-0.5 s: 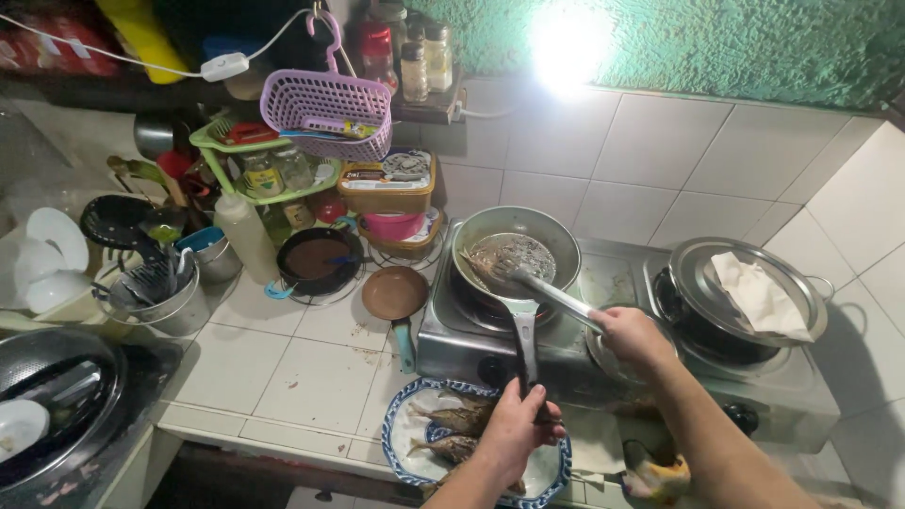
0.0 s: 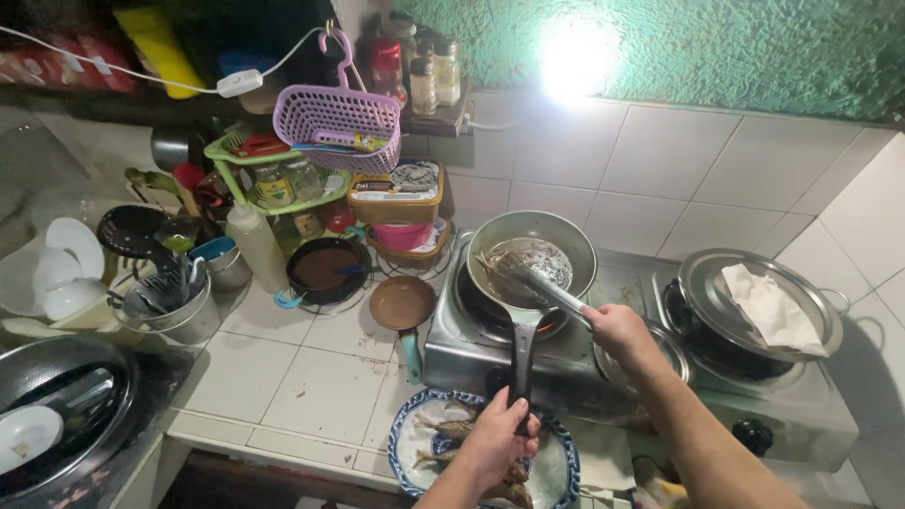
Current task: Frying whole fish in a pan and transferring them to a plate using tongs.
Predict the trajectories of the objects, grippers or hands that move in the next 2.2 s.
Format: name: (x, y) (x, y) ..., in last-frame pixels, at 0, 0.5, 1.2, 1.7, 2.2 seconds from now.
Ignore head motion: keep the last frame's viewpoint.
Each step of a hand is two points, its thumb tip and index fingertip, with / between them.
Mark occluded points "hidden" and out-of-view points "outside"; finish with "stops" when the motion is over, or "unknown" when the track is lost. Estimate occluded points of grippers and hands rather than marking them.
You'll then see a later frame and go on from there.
grey frying pan with black handle: (530, 266) (523, 258) stops
metal tongs: (557, 294) (565, 292) (609, 265) (597, 290) (616, 268)
right hand: (583, 307)/(593, 330) (599, 307)/(604, 320) (654, 297)/(650, 311) (649, 299)/(645, 308) (672, 296)/(667, 307)

